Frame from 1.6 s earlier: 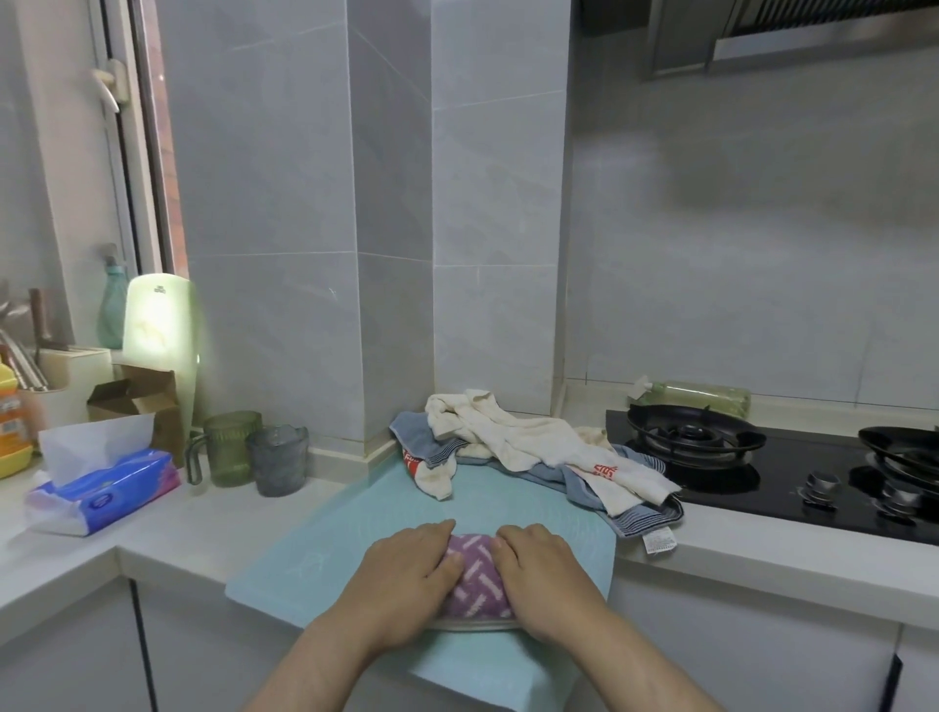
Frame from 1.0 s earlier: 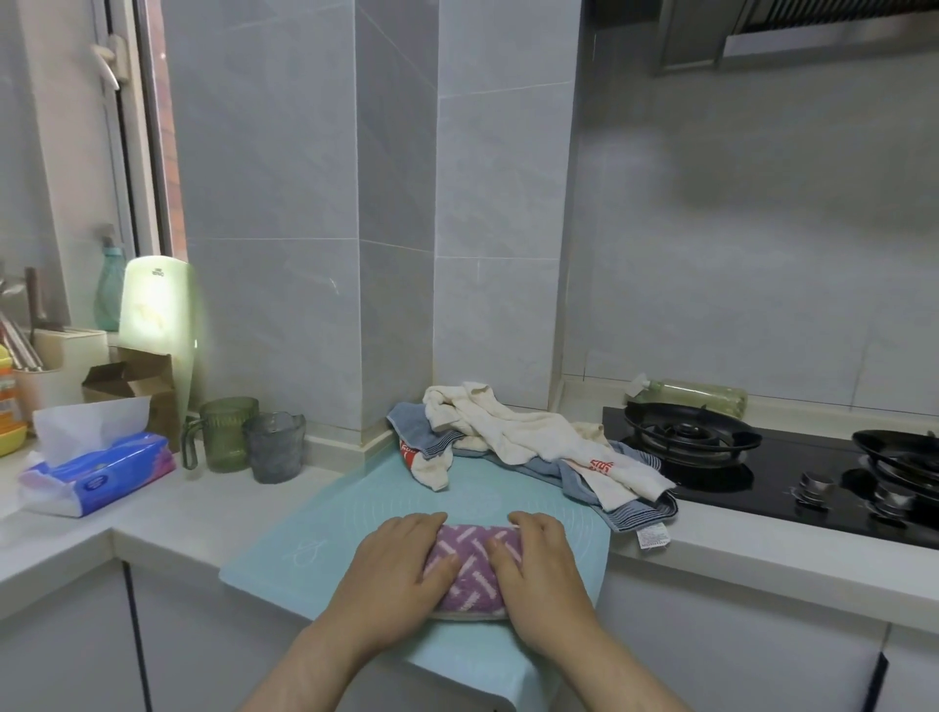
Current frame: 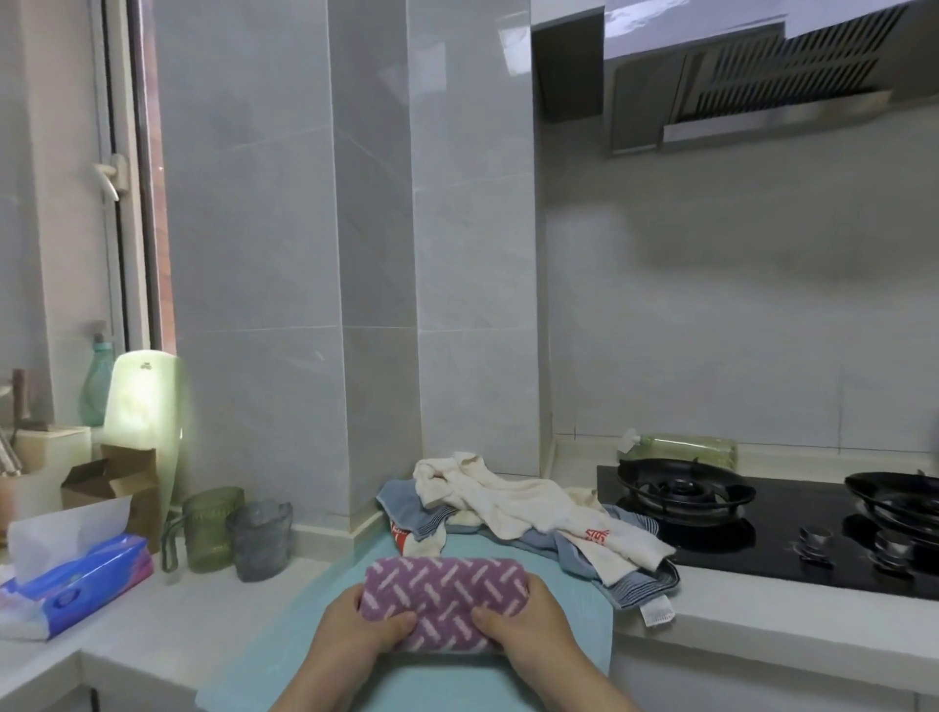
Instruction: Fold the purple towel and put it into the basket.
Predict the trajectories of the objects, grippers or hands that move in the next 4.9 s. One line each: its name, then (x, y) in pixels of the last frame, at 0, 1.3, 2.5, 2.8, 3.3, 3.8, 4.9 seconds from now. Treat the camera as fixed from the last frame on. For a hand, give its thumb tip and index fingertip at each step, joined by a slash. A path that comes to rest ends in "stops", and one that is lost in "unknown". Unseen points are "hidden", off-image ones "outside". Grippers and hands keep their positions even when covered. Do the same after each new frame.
purple towel with white pattern: (445, 602) (448, 585) (534, 386) (662, 353) outside outside outside
left hand: (424, 622)/(398, 595) (377, 612)/(394, 598) (484, 430)/(480, 428) (591, 410)/(596, 395) (896, 358)/(866, 368) outside outside
right hand: (466, 611)/(496, 577) (504, 581)/(507, 552) (604, 420)/(608, 409) (742, 390)/(745, 380) outside outside outside

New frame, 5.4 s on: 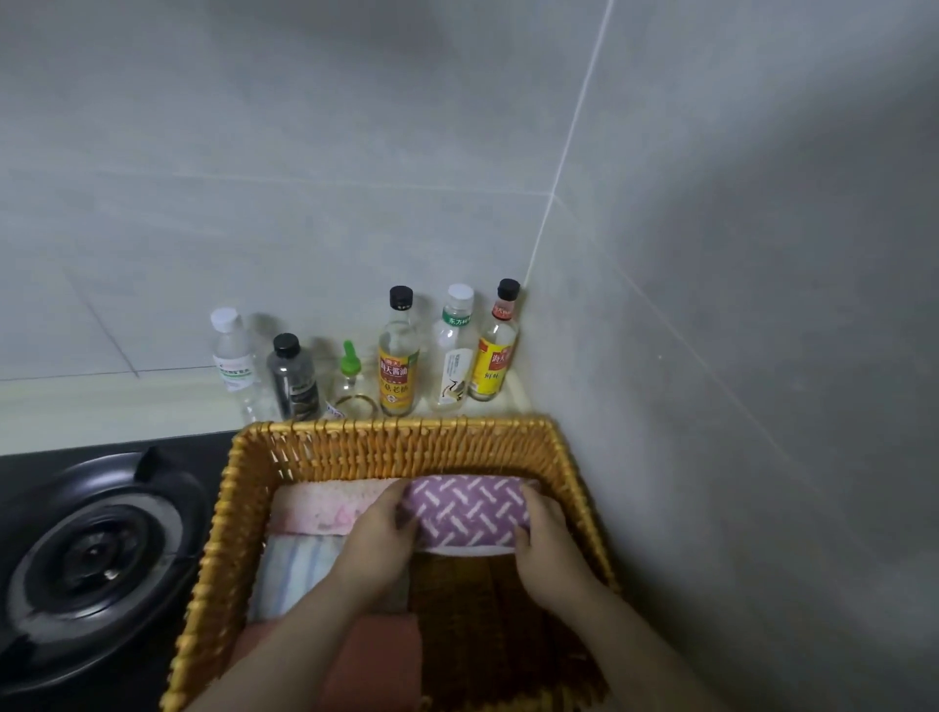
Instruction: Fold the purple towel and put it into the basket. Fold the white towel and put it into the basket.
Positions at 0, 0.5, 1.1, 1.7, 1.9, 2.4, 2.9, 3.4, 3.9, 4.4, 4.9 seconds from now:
left hand: (411, 523)/(410, 477) (422, 505)/(415, 462) (435, 514)/(430, 466) (448, 521)/(422, 488) (426, 497)/(382, 459) (429, 500)/(385, 468) (355, 514)/(335, 473) outside/(36, 527) unknown
right hand: (514, 519)/(519, 472) (494, 490)/(504, 465) (491, 518)/(487, 460) (482, 496)/(483, 478) (488, 476)/(503, 449) (479, 493)/(501, 458) (471, 494)/(470, 478) (284, 550)/(283, 508) outside unknown

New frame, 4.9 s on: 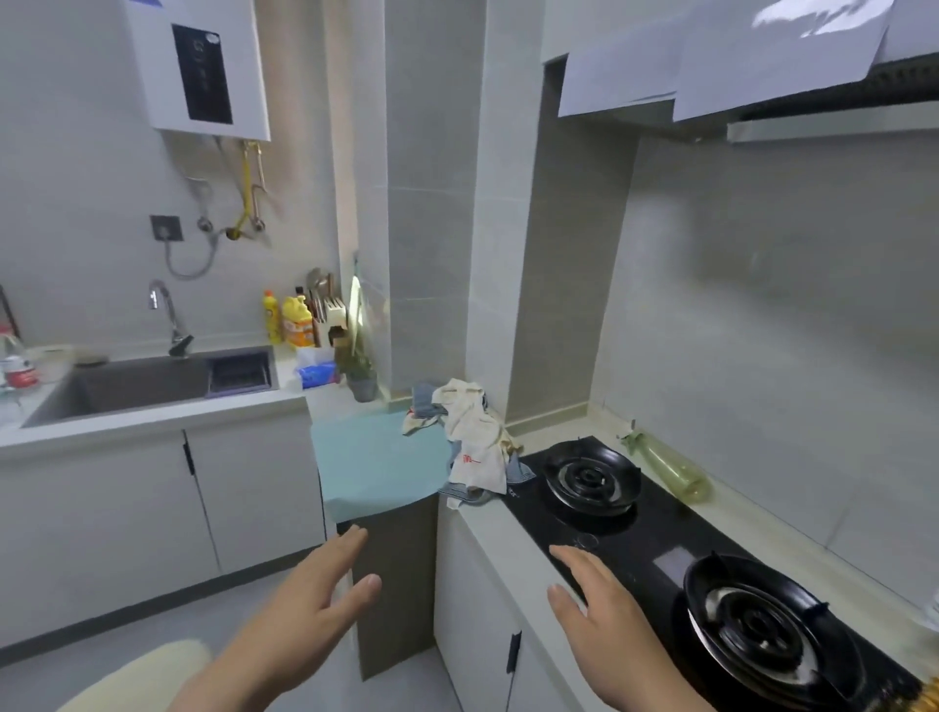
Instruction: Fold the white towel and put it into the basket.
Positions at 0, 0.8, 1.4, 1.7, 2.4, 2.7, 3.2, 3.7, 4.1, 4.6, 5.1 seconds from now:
white towel with red lettering: (472, 430) (472, 430) (472, 430) (472, 430) (471, 426) (467, 426) (463, 414) (447, 416) (428, 420) (398, 415) (349, 413)
left hand: (374, 569)/(366, 517) (324, 446)/(324, 418) (377, 419)/(381, 403) (412, 411)/(416, 400) (445, 422)/(450, 417) (447, 421)/(451, 418) (443, 414)/(445, 412) (421, 399)/(429, 399) (407, 395)/(409, 389) (371, 393)/(383, 370) (332, 343)/(335, 325)
right hand: (552, 578)/(545, 538) (422, 446)/(429, 427) (464, 425)/(470, 414) (478, 422)/(485, 413) (482, 426)/(497, 422) (478, 424)/(485, 426) (467, 411)/(467, 414) (449, 415)/(450, 419) (431, 411)/(433, 410) (404, 394)/(402, 390) (374, 350)/(372, 350)

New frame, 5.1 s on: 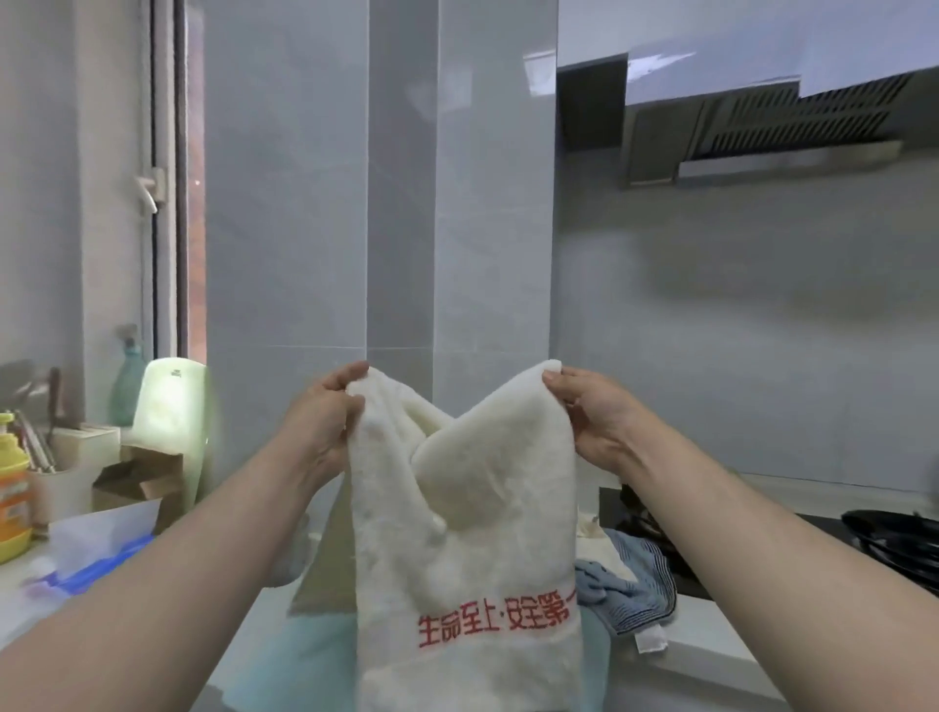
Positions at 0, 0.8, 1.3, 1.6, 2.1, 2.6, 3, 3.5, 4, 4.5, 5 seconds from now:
white towel with red lettering: (465, 551) (464, 519) (461, 530) (451, 524) (470, 511) (463, 493) (471, 494) (457, 567) (468, 603) (465, 611) (471, 620)
left hand: (361, 414)/(374, 367) (299, 371)/(305, 339) (300, 361)/(307, 330) (284, 347)/(293, 347) (316, 362)/(311, 346) (303, 308)/(293, 334) (292, 297)/(296, 325) (317, 435)/(318, 450) (368, 507)/(375, 515) (443, 563)/(427, 535) (456, 600)/(447, 558)
right hand: (543, 374)/(531, 379) (609, 376)/(623, 368) (629, 388)/(626, 362) (626, 368)/(625, 371) (635, 357)/(638, 355) (649, 335)/(657, 341) (653, 316)/(656, 322) (601, 440)/(598, 443) (562, 521)/(561, 518) (499, 566)/(501, 541) (496, 597)/(507, 602)

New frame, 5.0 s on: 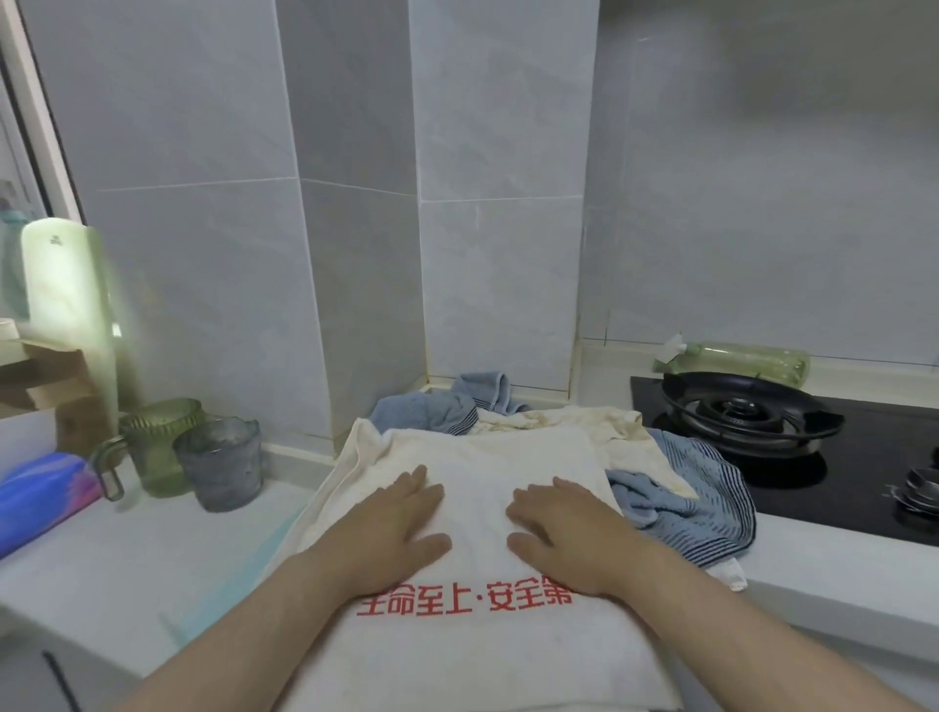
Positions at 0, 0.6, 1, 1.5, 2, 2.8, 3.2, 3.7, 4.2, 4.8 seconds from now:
white towel with red lettering: (477, 558) (466, 594) (467, 608) (450, 627) (447, 627) (441, 634) (439, 610) (429, 522) (458, 462) (448, 484)
left hand: (456, 537)/(444, 478) outside/(328, 674) outside/(292, 690) outside outside outside outside/(193, 700) (163, 475)/(178, 477) (159, 200)/(186, 239) (281, 364)/(277, 370)
right hand: (510, 531)/(525, 531) outside/(614, 665) (675, 708)/(653, 698) outside outside outside outside (690, 430)/(698, 435) (753, 159)/(769, 152) (609, 331)/(606, 345)

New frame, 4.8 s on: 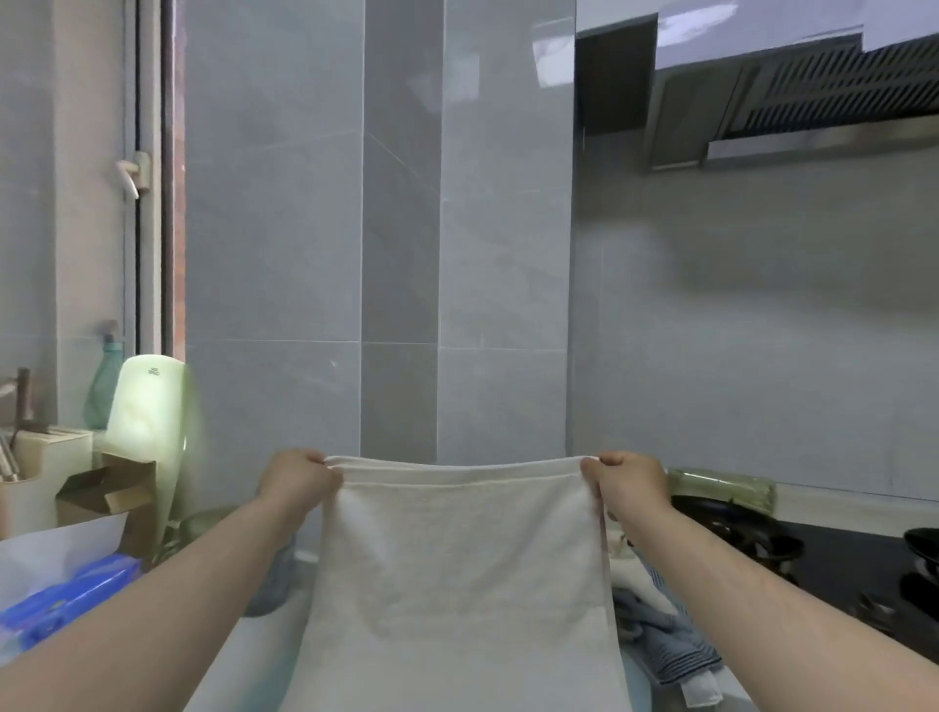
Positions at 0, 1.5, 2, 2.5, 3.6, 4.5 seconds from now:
white towel with red lettering: (462, 587) (459, 699) outside outside outside (438, 695)
left hand: (336, 482)/(333, 487) (284, 702)/(287, 701) outside outside (337, 644)/(332, 624) (300, 627)/(289, 627)
right hand: (586, 463)/(583, 474) outside outside outside (604, 657)/(601, 658) (579, 629)/(571, 629)

